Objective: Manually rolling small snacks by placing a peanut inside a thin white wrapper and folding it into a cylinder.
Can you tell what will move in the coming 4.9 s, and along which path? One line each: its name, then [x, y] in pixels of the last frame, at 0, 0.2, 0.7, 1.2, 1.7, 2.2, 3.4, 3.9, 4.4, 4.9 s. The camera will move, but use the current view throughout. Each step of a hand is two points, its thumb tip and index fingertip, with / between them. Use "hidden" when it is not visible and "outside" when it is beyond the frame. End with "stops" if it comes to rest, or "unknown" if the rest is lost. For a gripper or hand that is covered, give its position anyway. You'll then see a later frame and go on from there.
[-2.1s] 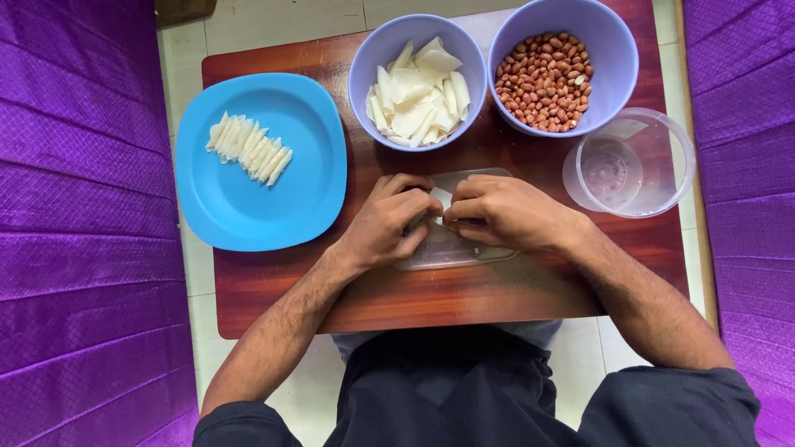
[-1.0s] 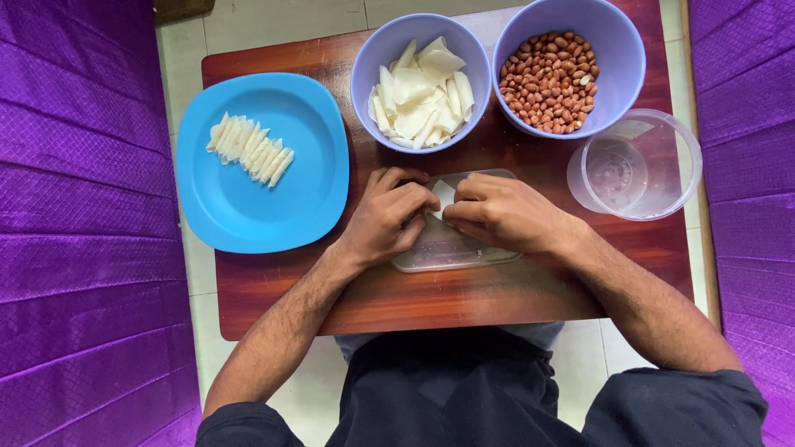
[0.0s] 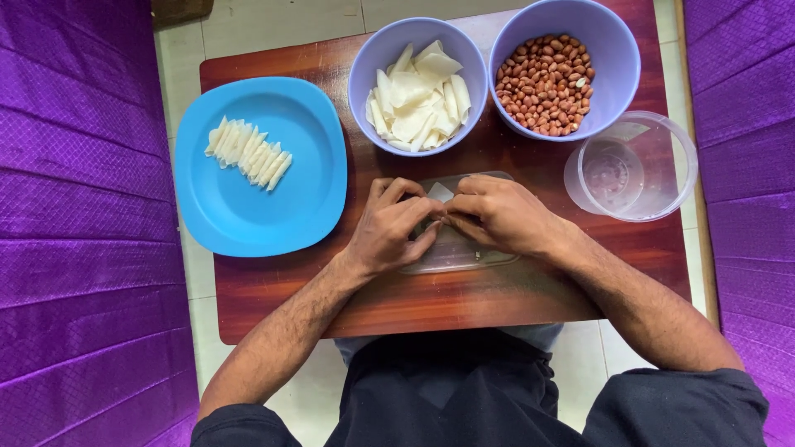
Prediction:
thin white wrapper: [440, 197] [439, 195] [440, 196] [440, 194] [439, 193] [442, 194] [439, 201] [435, 213] [439, 210] [442, 211]
left hand: [438, 219]/[442, 214] [436, 217]/[444, 210] [437, 216]/[441, 212] [435, 212]/[442, 206] [435, 211]/[442, 203] [432, 214]/[441, 195] [439, 221]/[433, 213] [438, 223]/[434, 204] [439, 224]/[432, 224] [438, 220]/[432, 219]

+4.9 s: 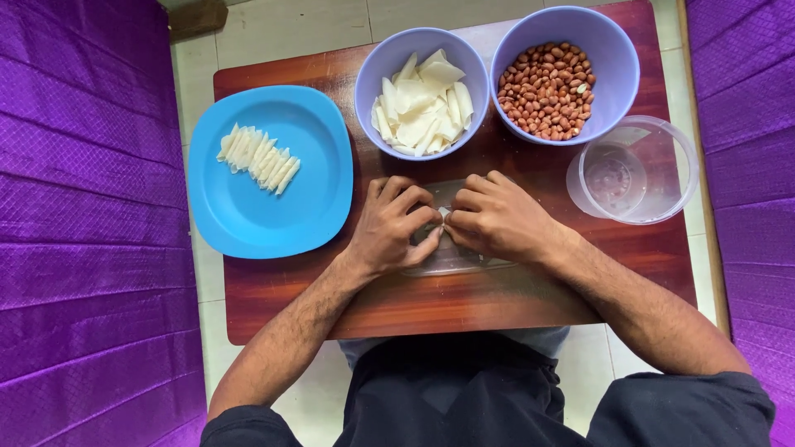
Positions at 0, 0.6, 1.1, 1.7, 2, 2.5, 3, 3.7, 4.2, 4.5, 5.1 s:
thin white wrapper: [443, 216] [442, 217] [444, 214] [445, 219] [439, 204] [438, 205] [427, 188] [434, 194] [438, 202] [431, 210] [358, 257]
left hand: [440, 226]/[434, 224] [435, 220]/[433, 219] [437, 218]/[434, 215] [444, 224]/[447, 216] [433, 213]/[426, 192] [441, 221]/[429, 198] [424, 215]/[403, 187] [440, 216]/[410, 205] [445, 218]/[421, 207] [433, 214]/[407, 201] [387, 234]/[355, 205]
right hand: [446, 226]/[461, 226] [448, 221]/[456, 222] [448, 216]/[456, 218] [449, 218]/[446, 229] [448, 221]/[438, 200] [446, 214]/[441, 212] [442, 223]/[434, 206] [446, 210]/[444, 208] [448, 213]/[447, 215] [445, 225]/[436, 220] [395, 240]/[384, 237]

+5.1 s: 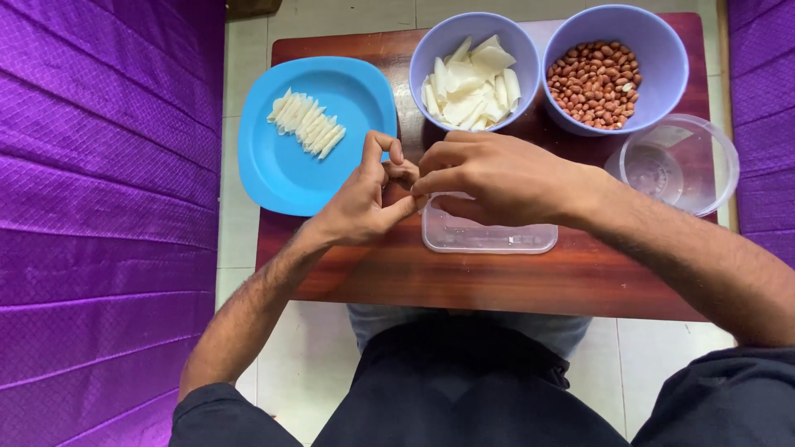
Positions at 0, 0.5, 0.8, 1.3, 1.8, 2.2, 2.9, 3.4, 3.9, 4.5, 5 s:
thin white wrapper: [414, 189] [334, 181] [340, 166] [328, 148] [320, 147] [329, 145] [333, 121] stops
thin white wrapper: hidden hidden hidden hidden hidden hidden hidden hidden hidden [496, 63] [481, 78]
left hand: [428, 199]/[402, 166] [346, 189]/[326, 164] [332, 174]/[322, 153] [335, 161]/[330, 159] [330, 155]/[322, 153] [337, 151]/[328, 149] [435, 94]/[449, 82] [444, 80]/[439, 81] [432, 108]/[437, 91] [477, 76]/[484, 37] [430, 105]/[438, 85]
right hand: [436, 203]/[426, 198] [359, 181]/[369, 179] [358, 159]/[360, 159] [346, 149]/[352, 147] [339, 139]/[350, 141] [354, 98]/[369, 104] [482, 110]/[491, 105] [514, 80]/[511, 78] [491, 97]/[487, 93] [519, 59]/[482, 55] [498, 109]/[496, 104]

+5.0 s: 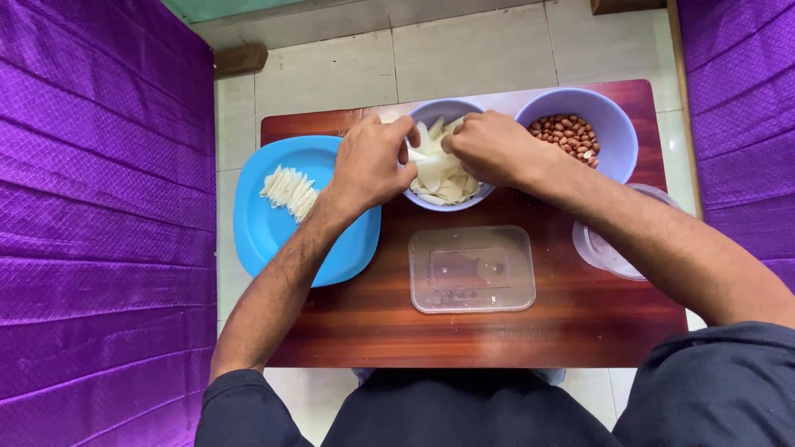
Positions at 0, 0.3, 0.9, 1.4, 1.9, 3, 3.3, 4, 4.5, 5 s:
thin white wrapper: hidden hidden hidden hidden hidden [433, 144] [415, 143] [430, 134] [433, 139] [434, 144]
left hand: [405, 165]/[411, 147] [419, 172]/[421, 153] [411, 154]/[408, 153] [412, 162]/[415, 143] [422, 160]/[418, 128] [414, 144]/[416, 127] [408, 142]/[407, 132] [432, 149]/[437, 107] [425, 149]/[437, 102] [423, 148]/[432, 116]
right hand: [470, 159]/[468, 154] [469, 131]/[470, 129] [459, 163]/[455, 157] [454, 173]/[451, 164] [460, 136]/[452, 146] [463, 150]/[454, 136] [428, 178]/[422, 176] [443, 134]/[438, 142] [438, 156]/[435, 138] [444, 143]/[430, 131]

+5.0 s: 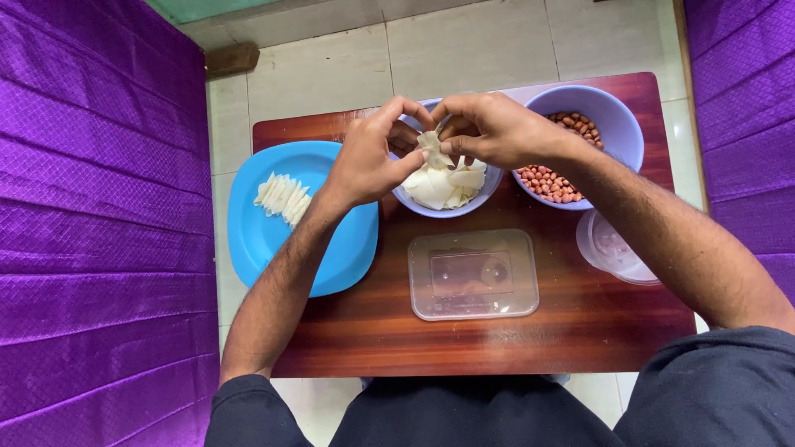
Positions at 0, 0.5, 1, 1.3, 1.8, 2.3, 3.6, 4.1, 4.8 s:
thin white wrapper: [434, 149] [432, 151] [437, 142] [449, 150] [463, 173] [476, 231] [473, 268] [478, 270] [476, 263]
left hand: [422, 154]/[430, 120] [423, 151]/[429, 127] [421, 148]/[427, 123] [437, 161]/[440, 125] [445, 162]/[436, 153] [470, 229]/[467, 203] [479, 290]/[472, 280] [481, 292]/[474, 283] [467, 280]/[465, 279]
right hand: [444, 147]/[429, 135] [444, 149]/[425, 134] [442, 158]/[419, 119] [448, 137]/[442, 136] [459, 163]/[453, 156] [483, 247]/[486, 241] [565, 135]/[547, 136] [582, 124]/[582, 119] [507, 290]/[508, 287]

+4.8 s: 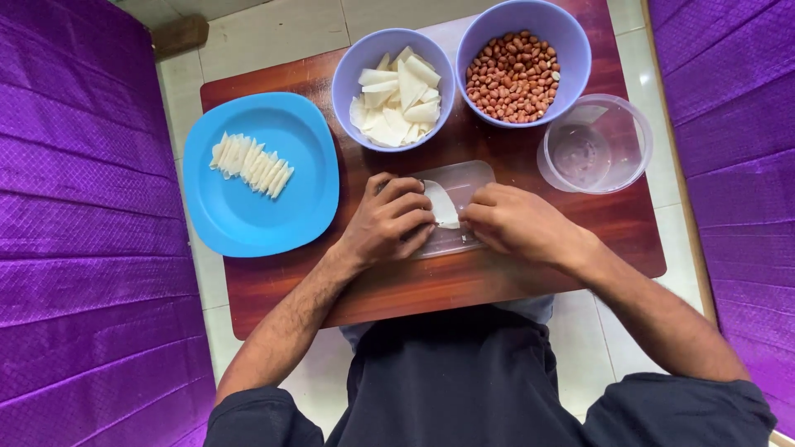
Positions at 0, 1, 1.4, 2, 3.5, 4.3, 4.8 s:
right hand: [475, 229]/[475, 225] [464, 217]/[452, 201] [449, 210]/[445, 211] stops

